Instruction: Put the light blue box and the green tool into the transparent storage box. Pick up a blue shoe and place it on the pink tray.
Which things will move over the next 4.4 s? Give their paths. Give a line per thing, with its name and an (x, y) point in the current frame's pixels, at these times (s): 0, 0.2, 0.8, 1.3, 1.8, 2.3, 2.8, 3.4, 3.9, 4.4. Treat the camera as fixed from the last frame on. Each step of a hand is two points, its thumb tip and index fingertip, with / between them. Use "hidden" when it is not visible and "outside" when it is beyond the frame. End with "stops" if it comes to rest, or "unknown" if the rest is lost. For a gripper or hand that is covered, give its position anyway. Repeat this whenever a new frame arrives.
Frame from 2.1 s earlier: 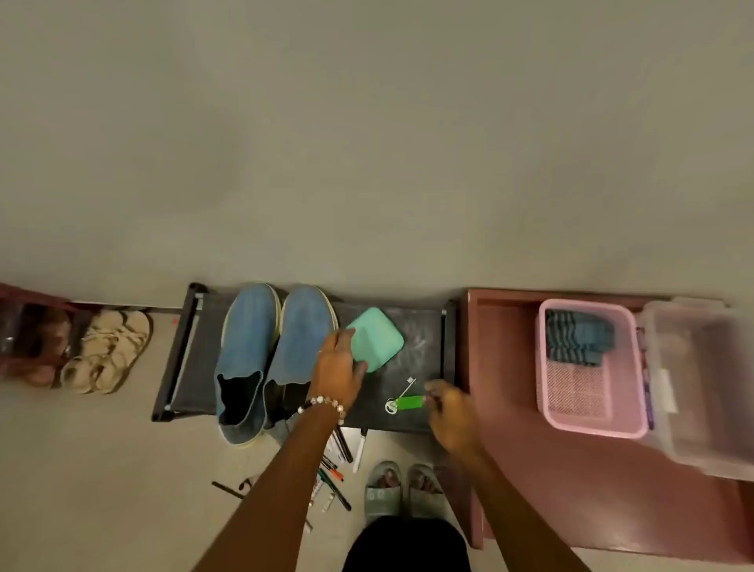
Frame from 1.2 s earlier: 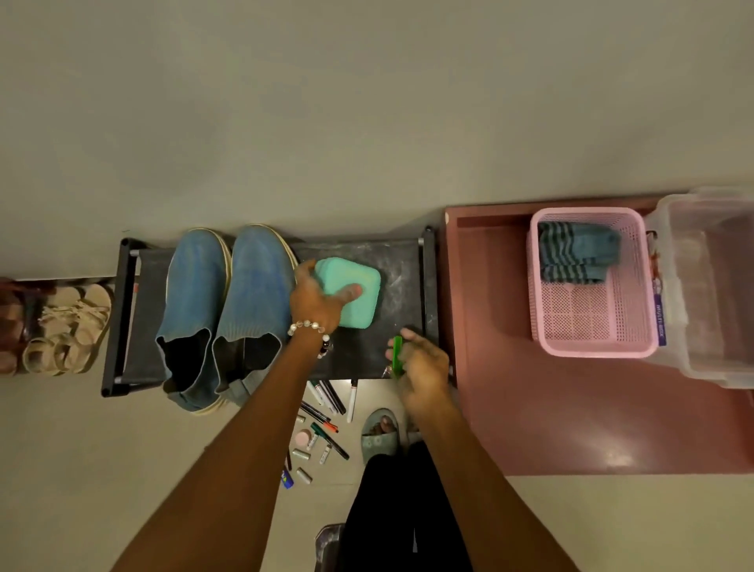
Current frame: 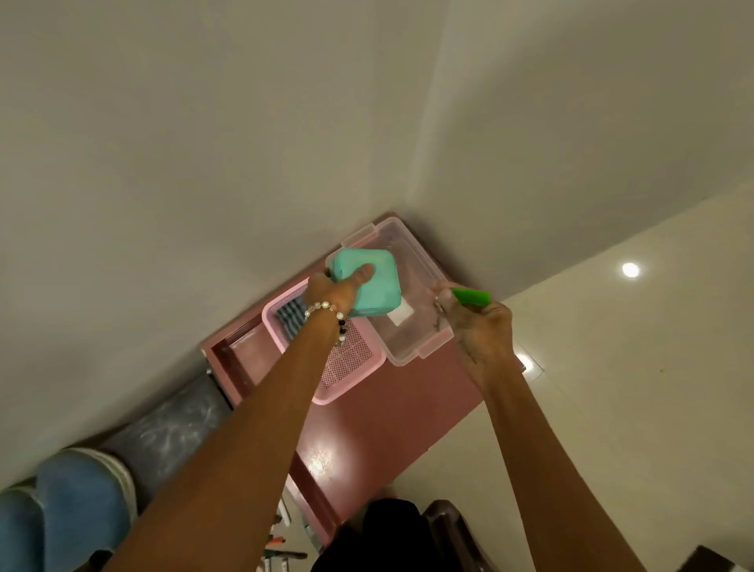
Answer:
light blue square box: (366, 281) (383, 270) (386, 277) stops
green tool with key: (468, 297) (471, 290) (423, 306) (421, 295) stops
blue slip-on shoe: (85, 513) (85, 513) (85, 513) (85, 513) (85, 513) (95, 523) (96, 514) (309, 524) outside (385, 459)
left hand: (376, 264)/(350, 274) (388, 252)/(366, 262) (366, 270)/(355, 270) (349, 295)/(353, 282) (108, 547)/(114, 535) outside outside outside outside (342, 492)/(340, 487)
right hand: (440, 294)/(439, 288) (451, 277)/(440, 276) (415, 310)/(416, 300) (411, 321)/(407, 308) (206, 477)/(199, 481) (106, 562)/(115, 521) (134, 521)/(128, 516) (341, 569)/(337, 544) outside (372, 474)/(389, 480)

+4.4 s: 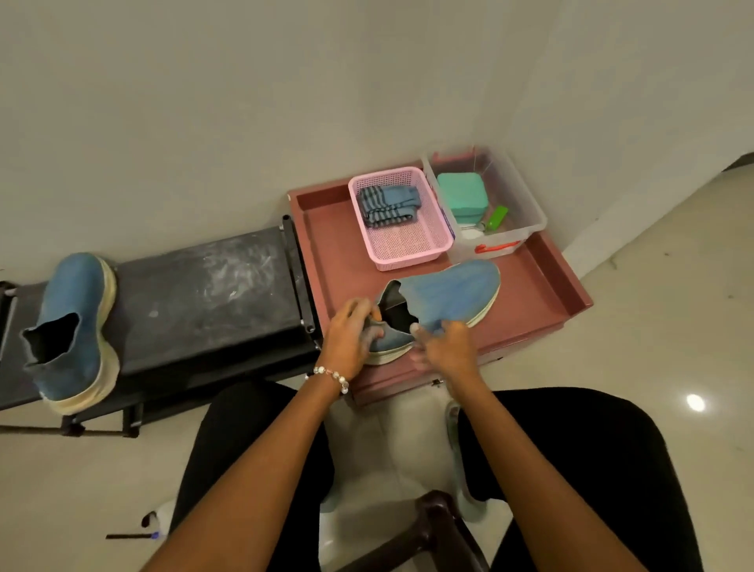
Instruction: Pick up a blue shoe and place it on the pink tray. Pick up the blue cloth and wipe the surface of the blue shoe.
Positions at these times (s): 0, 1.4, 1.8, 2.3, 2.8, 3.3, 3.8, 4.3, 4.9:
blue slip-on shoe: (432, 304) (454, 337) stops
blue striped cloth: (389, 204) (440, 338) (454, 372) (432, 378) (416, 374) (407, 376) (445, 422) (422, 382) (398, 397)
left hand: (377, 330)/(378, 321) (441, 354)/(433, 292) (382, 373)/(379, 352) (403, 377)/(416, 365) (387, 344)/(408, 356) (366, 357)/(377, 362) (390, 346)/(391, 376) (430, 398)/(446, 381) (407, 370)/(398, 374)
right hand: (412, 325)/(426, 340) (457, 333)/(447, 326) (490, 337)/(458, 348) (460, 399)/(447, 366) (436, 371)/(444, 374) (482, 407)/(482, 396) (433, 385)/(434, 383) (437, 371)/(451, 322) (401, 388)/(402, 377)

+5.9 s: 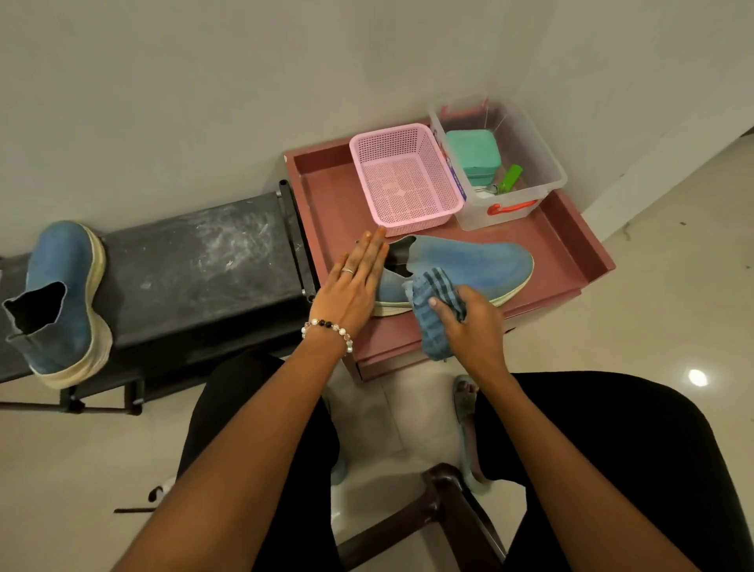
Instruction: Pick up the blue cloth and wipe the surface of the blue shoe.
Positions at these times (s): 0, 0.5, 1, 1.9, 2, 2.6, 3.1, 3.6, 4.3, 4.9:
blue striped cloth: (432, 307) (441, 306) (445, 283) (426, 295) (416, 307) (425, 302) (413, 305) (399, 304) (407, 303) (422, 308)
left hand: (363, 282)/(377, 237) (387, 325)/(373, 233) (384, 323)/(389, 254) (379, 326)/(375, 260) (372, 300)/(376, 256) (385, 336)/(374, 260) (370, 301)/(376, 257) (370, 300)/(375, 256) (366, 306)/(374, 256) (386, 335)/(375, 258)
right hand: (435, 296)/(446, 305) (447, 288)/(457, 293) (459, 278)/(468, 262) (429, 327)/(423, 307) (389, 335)/(393, 305) (438, 331)/(423, 301) (393, 324)/(393, 312) (393, 342)/(383, 318) (393, 326)/(392, 310) (427, 327)/(411, 308)

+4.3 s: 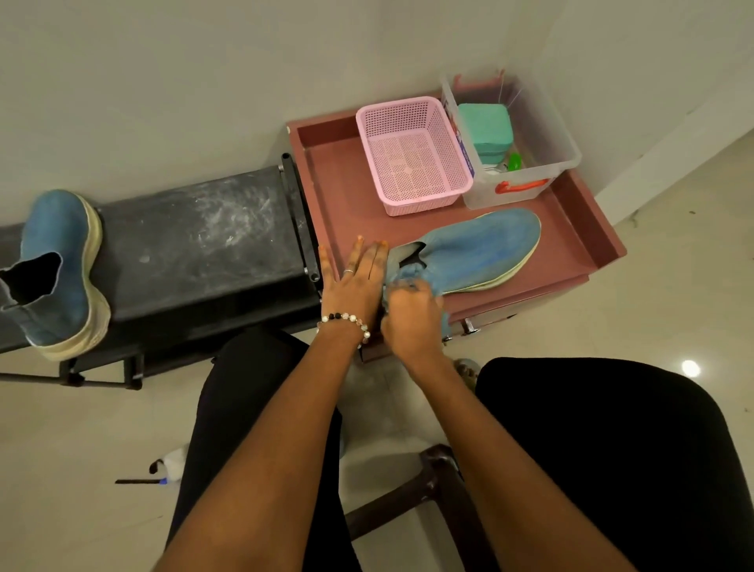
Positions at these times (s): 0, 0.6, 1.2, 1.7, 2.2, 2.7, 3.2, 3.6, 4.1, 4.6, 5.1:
blue striped cloth: (412, 283) (428, 289) (453, 275) (425, 284) (484, 300) (429, 289) (449, 298) (456, 302) (466, 304) (467, 299) (494, 281)
left hand: (370, 286)/(379, 234) (389, 315)/(380, 236) (387, 313)/(380, 237) (383, 312)/(381, 238) (392, 317)/(380, 234) (398, 311)/(402, 281) (399, 308)/(397, 290) (399, 309)/(394, 299) (401, 294)/(406, 263) stops
right hand: (397, 307)/(397, 290) (432, 308)/(416, 289) (445, 296)/(441, 285) (429, 303)/(420, 287) (487, 279)/(477, 270) (450, 328)/(428, 287) (461, 320)/(437, 284) (458, 327)/(442, 288) (465, 325)/(449, 283) (474, 322)/(456, 278) (495, 299)/(485, 272)

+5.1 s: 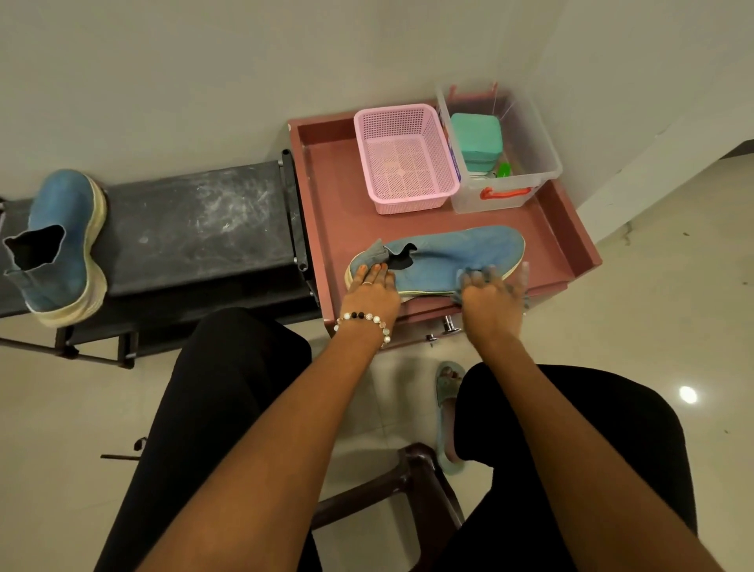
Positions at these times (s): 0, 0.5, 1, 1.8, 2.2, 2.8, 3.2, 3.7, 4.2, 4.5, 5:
blue striped cloth: (471, 281) (466, 285) (451, 310) (514, 301) (463, 277) (434, 282) (445, 281) (468, 279) (491, 274) (429, 304) (435, 312)
left hand: (382, 292)/(388, 260) (382, 292)/(389, 259) (384, 293)/(388, 259) (388, 301)/(390, 264) (382, 307)/(387, 261) (381, 308)/(390, 260) (380, 305)/(390, 258) (383, 296)/(388, 259) stops
right hand: (471, 297)/(464, 272) (472, 299)/(457, 275) (459, 304)/(440, 277) (469, 299)/(468, 294) (464, 290)/(461, 278) (447, 287)/(423, 264) (456, 289)/(433, 267) (477, 301)/(463, 277) (508, 300)/(496, 286) (433, 303)/(423, 289) (441, 295)/(427, 289)

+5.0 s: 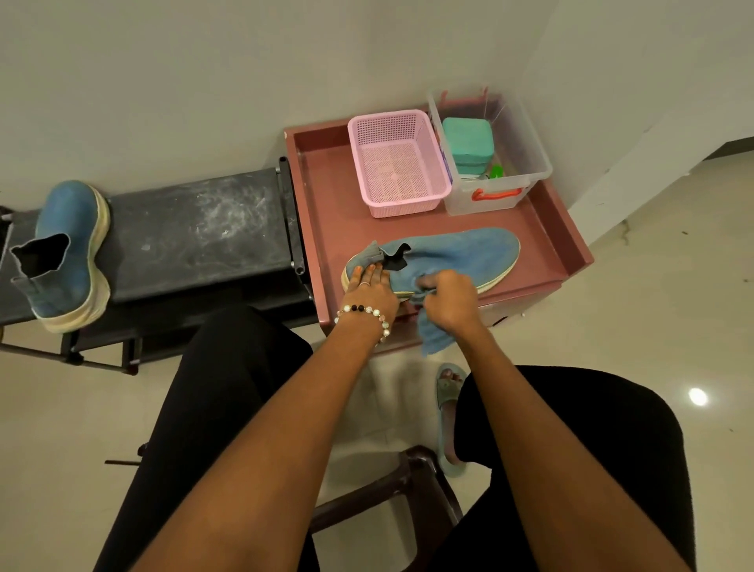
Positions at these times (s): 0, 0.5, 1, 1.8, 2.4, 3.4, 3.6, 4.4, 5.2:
blue striped cloth: (429, 311) (527, 300) (447, 284) (508, 260) (585, 259) (489, 271) (442, 294) (446, 290) (476, 294)
left hand: (381, 296)/(380, 262) (390, 307)/(413, 261) (401, 308)/(415, 271) (409, 306)/(412, 271) (412, 302)/(412, 275) (409, 304)/(411, 275) (414, 305)/(416, 279) (415, 293)/(412, 278) (407, 298)/(411, 277)
right hand: (435, 295)/(421, 290) (550, 287)/(555, 276) (459, 306)/(438, 281) (507, 273)/(503, 269) (547, 280)/(535, 269) (488, 308)/(490, 289) (435, 290)/(433, 290) (451, 311)/(438, 292) (485, 311)/(467, 290)

